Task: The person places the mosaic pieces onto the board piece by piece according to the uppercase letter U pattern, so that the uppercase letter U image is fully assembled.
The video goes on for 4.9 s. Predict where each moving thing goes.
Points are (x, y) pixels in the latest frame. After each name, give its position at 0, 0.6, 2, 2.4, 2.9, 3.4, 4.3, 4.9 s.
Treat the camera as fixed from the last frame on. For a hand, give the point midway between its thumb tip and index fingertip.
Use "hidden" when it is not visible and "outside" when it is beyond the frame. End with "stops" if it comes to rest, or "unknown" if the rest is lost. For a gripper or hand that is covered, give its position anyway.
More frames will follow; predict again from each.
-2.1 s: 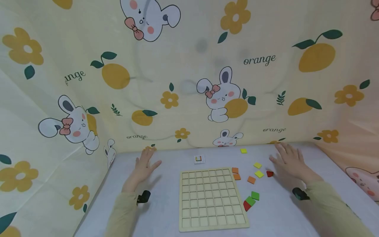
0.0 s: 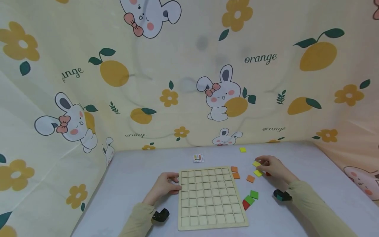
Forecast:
yellow square tile: (257, 164) (256, 164) (210, 166) (197, 174) (193, 179) stops
right hand: (259, 164) (259, 165) (214, 165) (200, 173) (195, 177) (195, 178) (209, 167) (242, 165)

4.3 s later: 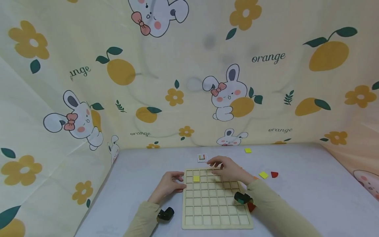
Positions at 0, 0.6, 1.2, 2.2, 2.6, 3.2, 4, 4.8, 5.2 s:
yellow square tile: (264, 175) (264, 175) (264, 175) (264, 175) (262, 175) (251, 171) (209, 181) (198, 186) (197, 186)
right hand: (213, 167) (247, 166) (266, 172) (267, 175) (266, 175) (255, 170) (213, 182) (201, 186) (200, 186)

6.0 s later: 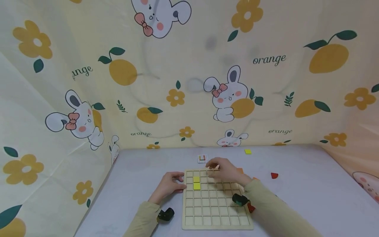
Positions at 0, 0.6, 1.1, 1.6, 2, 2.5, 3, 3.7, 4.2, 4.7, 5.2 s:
yellow square tile: (248, 151) (248, 151) (248, 152) (248, 151) (249, 154) (251, 158) (252, 159) (249, 159) (229, 168) (207, 188) (202, 193)
right hand: (211, 171) (242, 150) (247, 150) (248, 151) (250, 153) (252, 158) (254, 159) (252, 159) (232, 169) (209, 187) (205, 192)

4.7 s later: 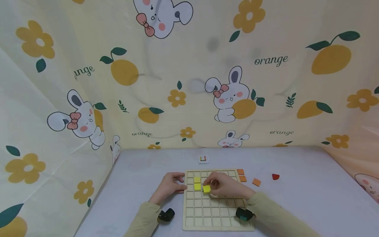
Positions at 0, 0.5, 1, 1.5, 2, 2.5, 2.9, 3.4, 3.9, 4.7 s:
yellow square tile: (207, 188) (203, 194) (202, 194) (198, 194) (198, 194) (197, 194) (198, 189) stops
right hand: (210, 188) (206, 193) (205, 193) (202, 193) (201, 194) (201, 193) (204, 191) (230, 185) (240, 186) (238, 179)

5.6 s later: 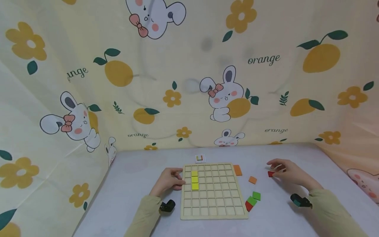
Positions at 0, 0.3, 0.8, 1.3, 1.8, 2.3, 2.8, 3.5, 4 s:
red quarter-circle tile: (271, 174) (271, 174) (269, 174) (269, 173) (269, 174) (257, 172) (223, 177) (196, 192) (195, 193)
right hand: (273, 170) (273, 172) (271, 174) (271, 174) (272, 174) (259, 171) (227, 175) (200, 189) (199, 191)

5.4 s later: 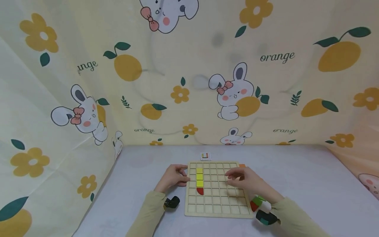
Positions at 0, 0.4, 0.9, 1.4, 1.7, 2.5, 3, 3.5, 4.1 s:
green square tile: (261, 197) (261, 197) (261, 197) (262, 196) (262, 195) (228, 184) (211, 192) stops
right hand: (230, 178) (255, 182) (265, 194) (265, 196) (264, 194) (230, 184) (213, 191) stops

